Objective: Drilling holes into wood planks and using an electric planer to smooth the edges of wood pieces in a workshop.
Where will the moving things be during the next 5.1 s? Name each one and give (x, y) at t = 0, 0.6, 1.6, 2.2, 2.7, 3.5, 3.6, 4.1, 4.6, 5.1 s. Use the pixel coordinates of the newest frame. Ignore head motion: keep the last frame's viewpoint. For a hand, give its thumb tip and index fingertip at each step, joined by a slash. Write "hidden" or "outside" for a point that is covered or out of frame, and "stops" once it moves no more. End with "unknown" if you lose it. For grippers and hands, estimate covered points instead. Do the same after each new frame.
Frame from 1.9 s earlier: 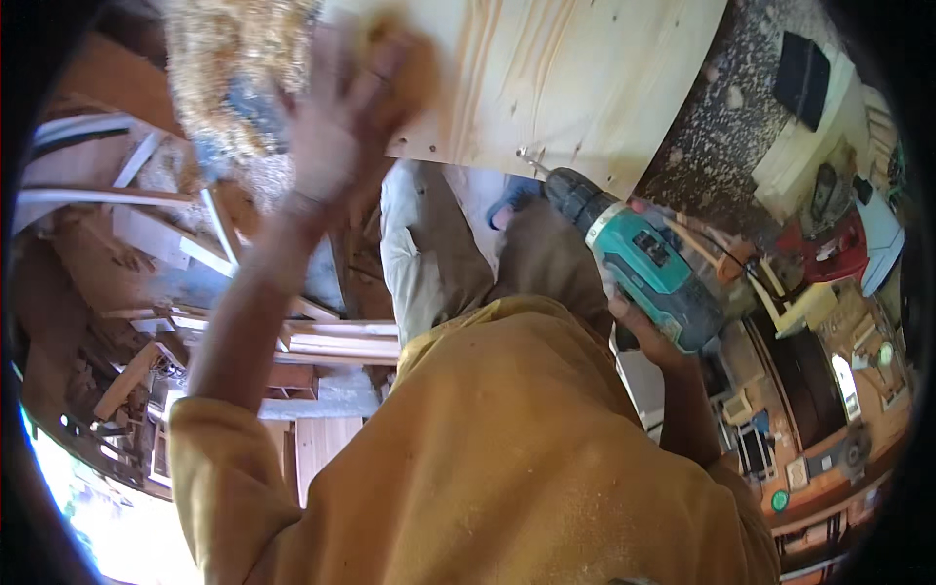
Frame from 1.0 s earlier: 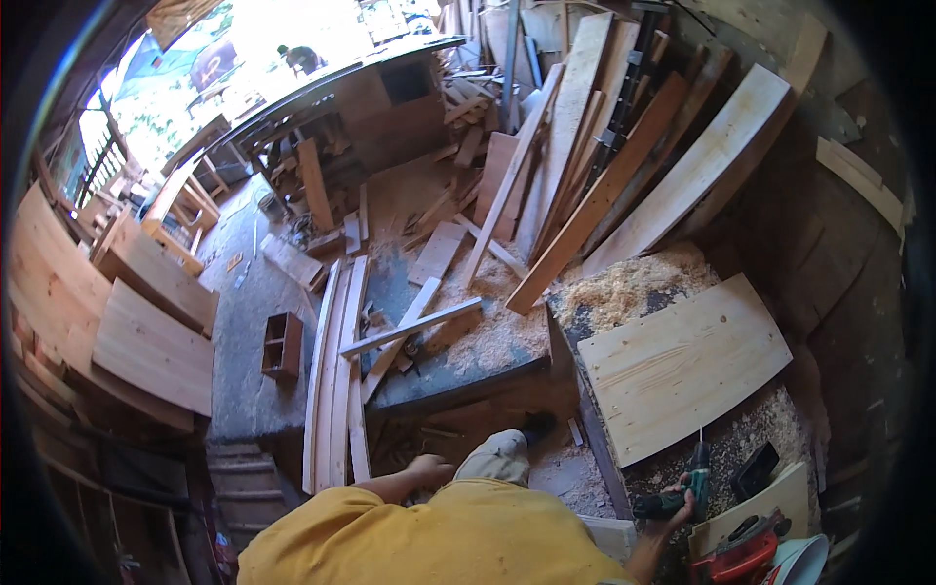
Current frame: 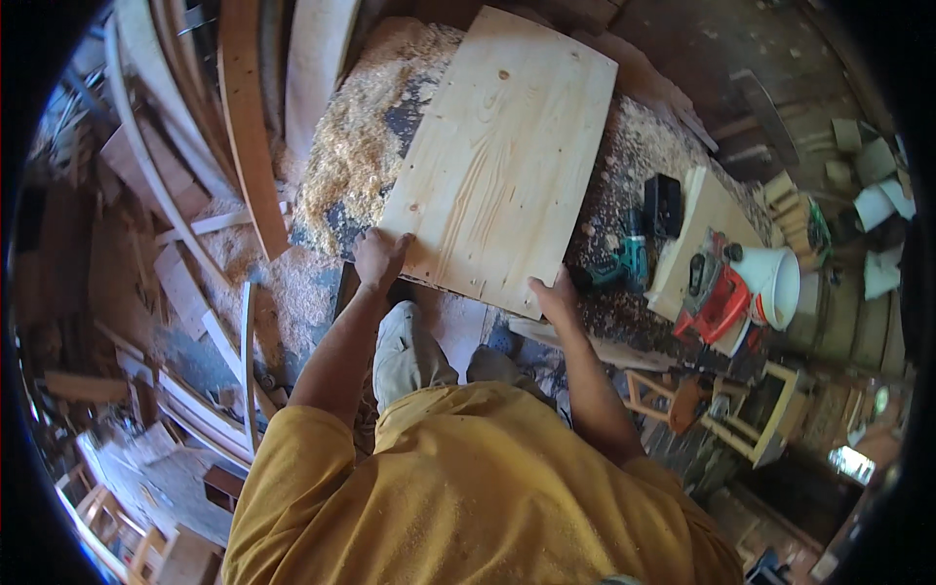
wide pine wood panel: (500, 161) (508, 163) outside (382, 24) (315, 111) (303, 146) (302, 146) (309, 153) (444, 176) (490, 193)
left hand: (407, 241)/(379, 235) (371, 216)/(388, 202) (258, 91)/(271, 92) (346, 75)/(306, 80) (269, 181)/(260, 167) (269, 210)/(262, 198) (267, 209)/(260, 199) (278, 222)/(275, 211) (422, 299)/(416, 259) (409, 274)/(415, 283)
right hand: (534, 275)/(551, 267) (581, 281)/(569, 253) unknown

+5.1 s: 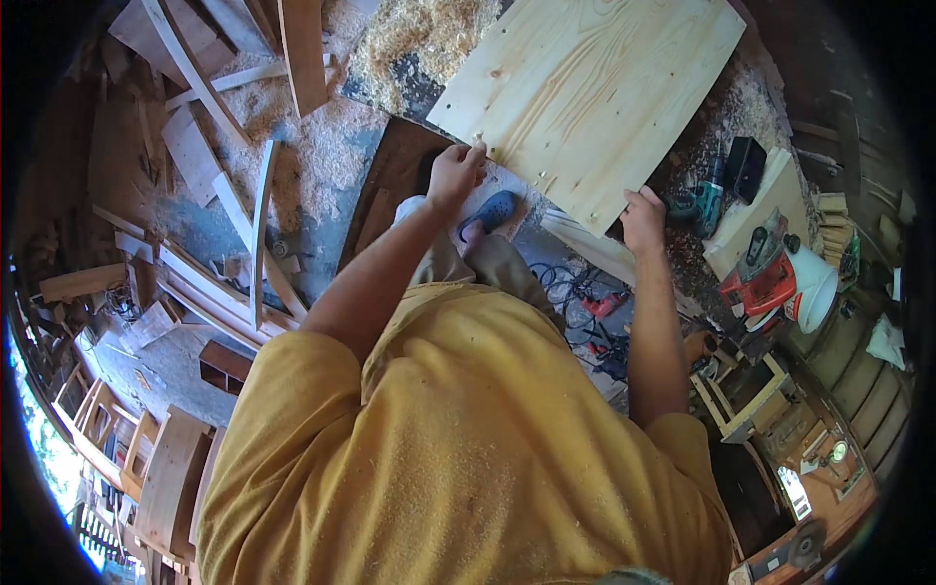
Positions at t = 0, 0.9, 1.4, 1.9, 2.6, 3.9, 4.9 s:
teal cordless drill: (703, 205) (701, 210) (613, 189) (549, 171) (536, 193) (540, 177) (539, 176)
left hand: (481, 147)/(482, 158) (481, 149)/(481, 161) (473, 141)/(475, 156) (445, 124)/(438, 116) (501, 142)/(514, 147) (511, 128)/(523, 140) (454, 129)/(448, 104)
right hand: (627, 192)/(622, 180) (699, 222)/(687, 221) (609, 230)/(607, 194) (549, 211)/(555, 196) (532, 231)/(544, 221) (535, 209)/(542, 192) (529, 221)/(528, 206)

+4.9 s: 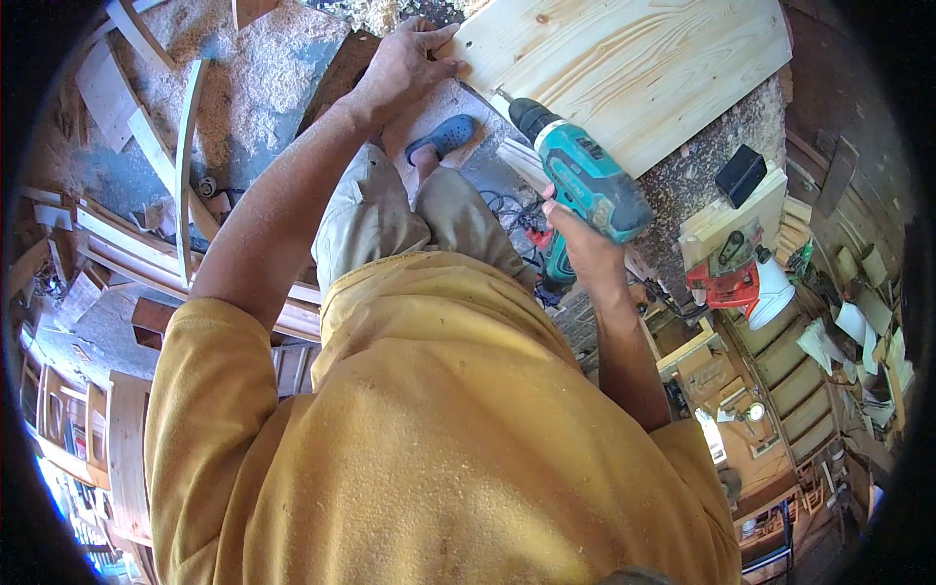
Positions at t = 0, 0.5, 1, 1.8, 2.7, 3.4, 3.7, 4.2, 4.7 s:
wide pine wood panel: (626, 61) (629, 54) outside outside (624, 37) (615, 70) (623, 53) (634, 28) (632, 19)
teal cordless drill: (588, 178) (578, 151) (535, 96) (534, 99) (616, 151) (690, 239) (645, 160) (588, 108) (587, 94)
left hand: (461, 66)/(456, 30) (465, 67)/(458, 29) (654, 163)/(656, 126) (638, 168)/(637, 139) (507, 113)/(492, 121) (499, 93)/(482, 99) (509, 96)/(485, 106) (531, 109)/(505, 118) (534, 110)/(510, 112)
right hand: (547, 208)/(549, 190) (565, 192)/(573, 143) (570, 181)/(584, 107) (573, 204)/(588, 134) (580, 207)/(597, 183) (670, 254)/(676, 231) (632, 200)/(628, 175) (585, 151)/(595, 121) (587, 150)/(593, 120)

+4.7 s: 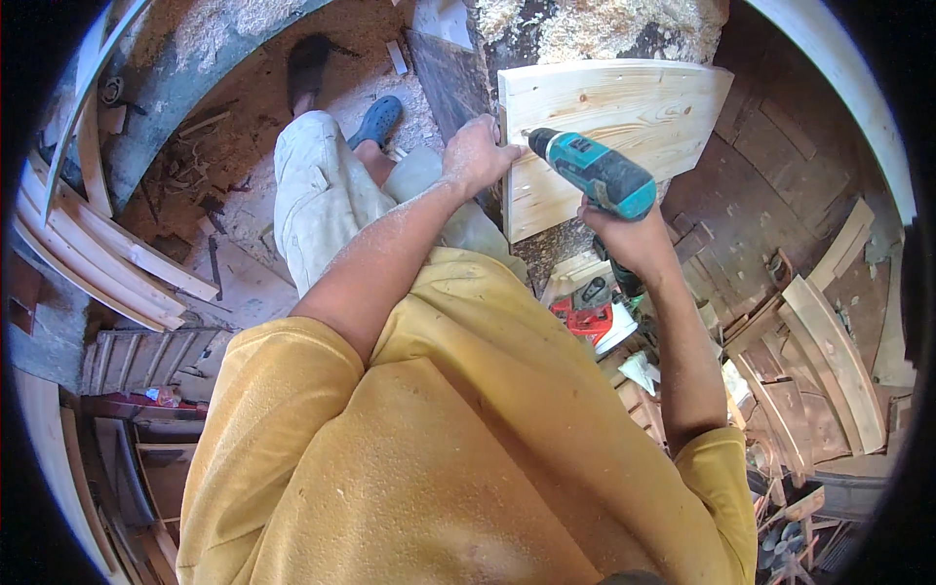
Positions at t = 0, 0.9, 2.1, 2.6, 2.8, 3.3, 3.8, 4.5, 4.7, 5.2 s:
wide pine wood panel: (622, 120) (611, 127) (599, 131) (598, 131) (598, 130) (596, 135) (597, 133) (579, 111) (567, 100) (615, 126)
teal cordless drill: (600, 173) (582, 216) (574, 221) (583, 223) (579, 222) (574, 225) (588, 247) (563, 248) (574, 257) (574, 257)
left hand: (519, 152)/(491, 143) (513, 148)/(478, 140) (504, 146)/(474, 140) (506, 144)/(474, 138) (503, 140)/(471, 136) (497, 140)/(471, 135) (500, 116)/(466, 120) (477, 88)/(475, 39) (456, 72)/(455, 18) (535, 76)/(504, 65)
right hand: (586, 210)/(590, 189) (544, 239)/(546, 220) (529, 239)/(532, 225) (536, 237)/(538, 222) (532, 235)/(535, 220) (524, 232)/(524, 227) (548, 252)/(555, 230) (556, 242)/(541, 233) (551, 256)/(554, 253) (526, 210)/(532, 211)

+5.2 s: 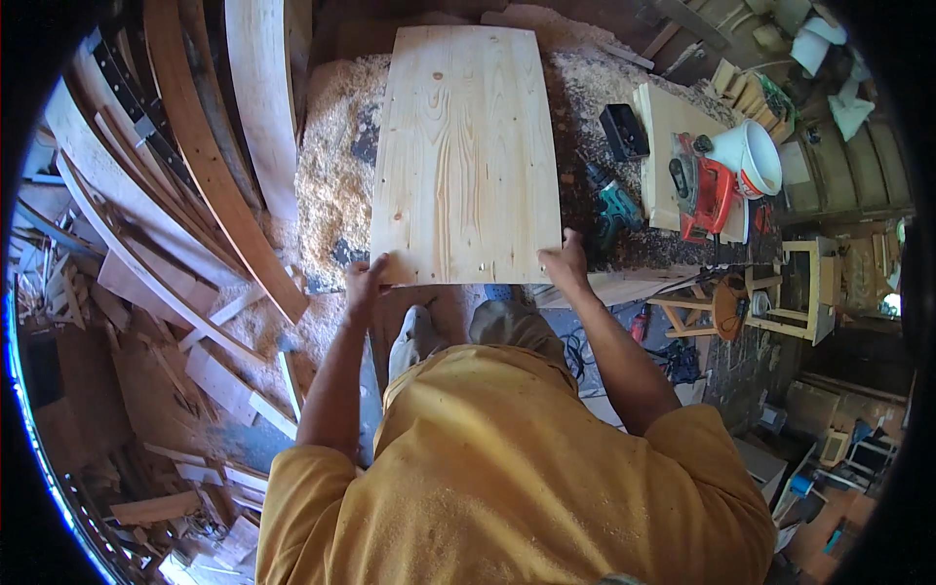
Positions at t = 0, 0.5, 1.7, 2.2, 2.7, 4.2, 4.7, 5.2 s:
wide pine wood panel: (465, 154) (444, 139) (505, 146) (536, 162) (565, 194) (349, 394) (308, 369) (354, 553)
left hand: (384, 257)/(385, 267) (345, 241)/(334, 232) (469, 303)/(441, 288) (514, 327)/(478, 297) (492, 316)/(523, 304) (410, 568)/(367, 529) outside/(295, 548) outside/(205, 494)
right hand: (538, 250)/(554, 237) (548, 251)/(557, 234) (636, 133)/(642, 125) (639, 115)/(626, 115) (610, 69)/(598, 65) (500, 217)/(457, 223) (476, 247)/(437, 261) (559, 285)/(518, 275)

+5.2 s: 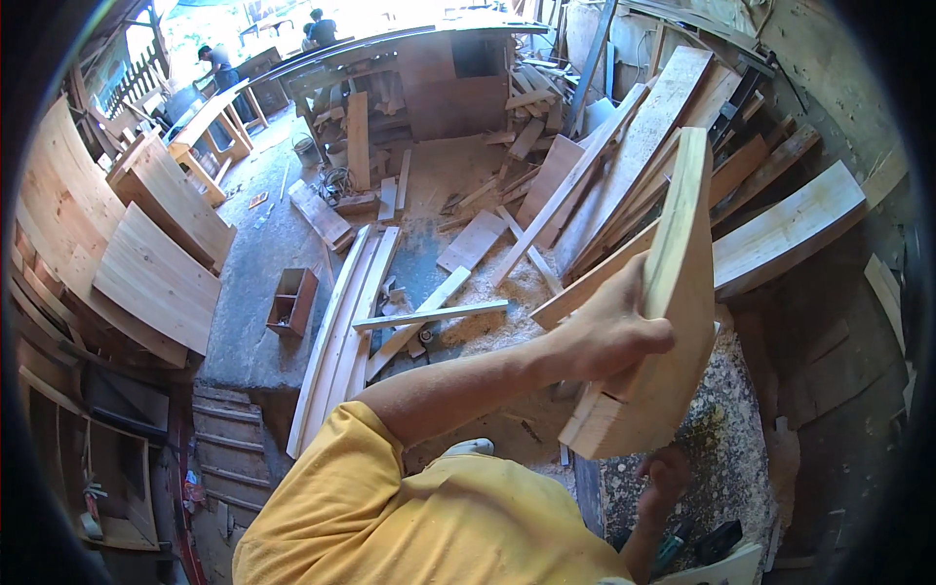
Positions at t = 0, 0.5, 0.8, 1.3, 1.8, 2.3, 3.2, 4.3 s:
wide pine wood panel: (665, 314) (755, 342) (724, 408) (592, 442) (533, 436) (500, 374) (507, 331) (489, 305)
red electric planer: outside outside outside outside outside outside (572, 378) (553, 351)
left hand: (672, 335)/(665, 263) (760, 308)/(752, 255) (666, 152)/(668, 137) (570, 241)/(590, 266) (478, 362)/(495, 356) (431, 253)/(463, 279) (450, 228)/(481, 242) (426, 214)/(443, 219)
right hand: (660, 468)/(647, 455) (680, 454)/(724, 436) (675, 515)/(717, 485) (571, 531)/(606, 510) outside outside (589, 424)/(603, 423) (572, 402)/(585, 392)

